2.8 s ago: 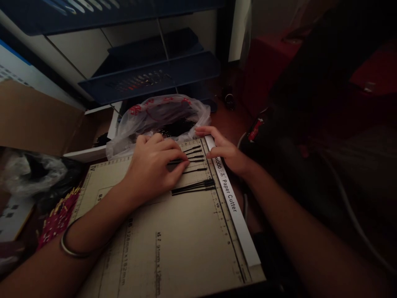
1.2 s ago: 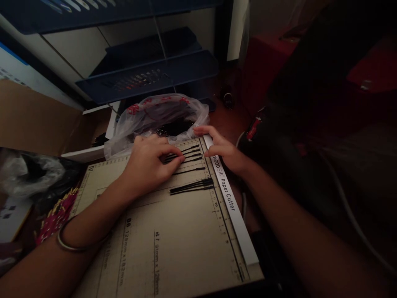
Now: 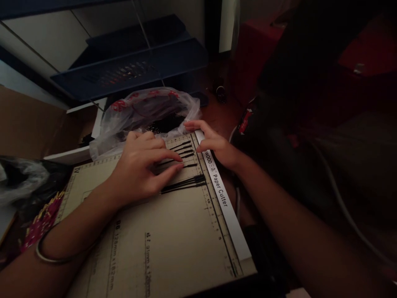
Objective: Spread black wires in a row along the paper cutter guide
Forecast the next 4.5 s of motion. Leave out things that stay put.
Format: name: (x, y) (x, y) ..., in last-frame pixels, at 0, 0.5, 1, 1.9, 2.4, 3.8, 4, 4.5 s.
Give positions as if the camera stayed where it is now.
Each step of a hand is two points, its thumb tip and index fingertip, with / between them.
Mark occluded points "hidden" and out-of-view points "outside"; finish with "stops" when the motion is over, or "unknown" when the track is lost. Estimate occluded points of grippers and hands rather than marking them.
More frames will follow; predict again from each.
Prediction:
left hand: (182, 162)/(180, 164) (178, 155)/(175, 158) stops

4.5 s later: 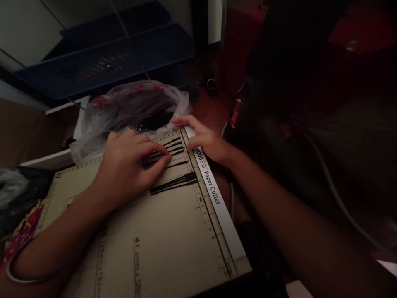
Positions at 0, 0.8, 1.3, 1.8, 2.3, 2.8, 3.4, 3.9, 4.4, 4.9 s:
thin black wire: (173, 166) (175, 162) (174, 161) (173, 159) stops
left hand: (169, 154)/(165, 158) (172, 163)/(169, 166) (169, 162)/(167, 164) (171, 159)/(168, 163) (170, 159)/(168, 162) (168, 158)/(168, 161) (170, 157)/(168, 161) stops

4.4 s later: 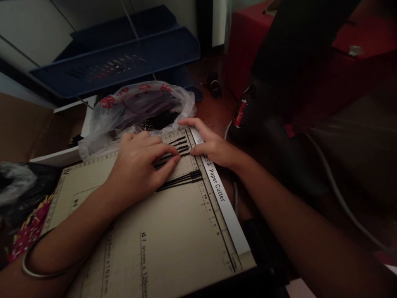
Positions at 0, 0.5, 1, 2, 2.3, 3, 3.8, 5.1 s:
left hand: (177, 154)/(175, 159) (177, 154)/(175, 158) (176, 157)/(172, 159) (176, 156)/(173, 160) (175, 156)/(173, 159) (175, 155)/(172, 159) (174, 157)/(173, 159) (179, 172)/(180, 175)

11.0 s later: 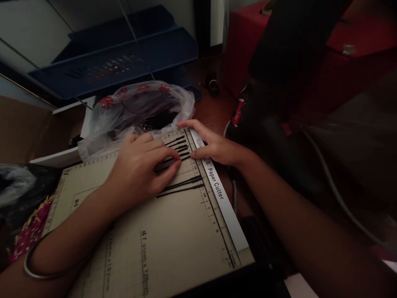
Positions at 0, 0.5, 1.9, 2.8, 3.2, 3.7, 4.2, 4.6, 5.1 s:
left hand: (179, 160)/(177, 162) (179, 160)/(178, 162) (183, 173)/(183, 176) (181, 167)/(180, 170) stops
right hand: (191, 158)/(176, 126) (193, 155)/(176, 126) (194, 155)/(177, 126) (194, 161)/(186, 116) (195, 161)/(182, 116) (194, 162)/(181, 117) (193, 163)/(179, 119) stops

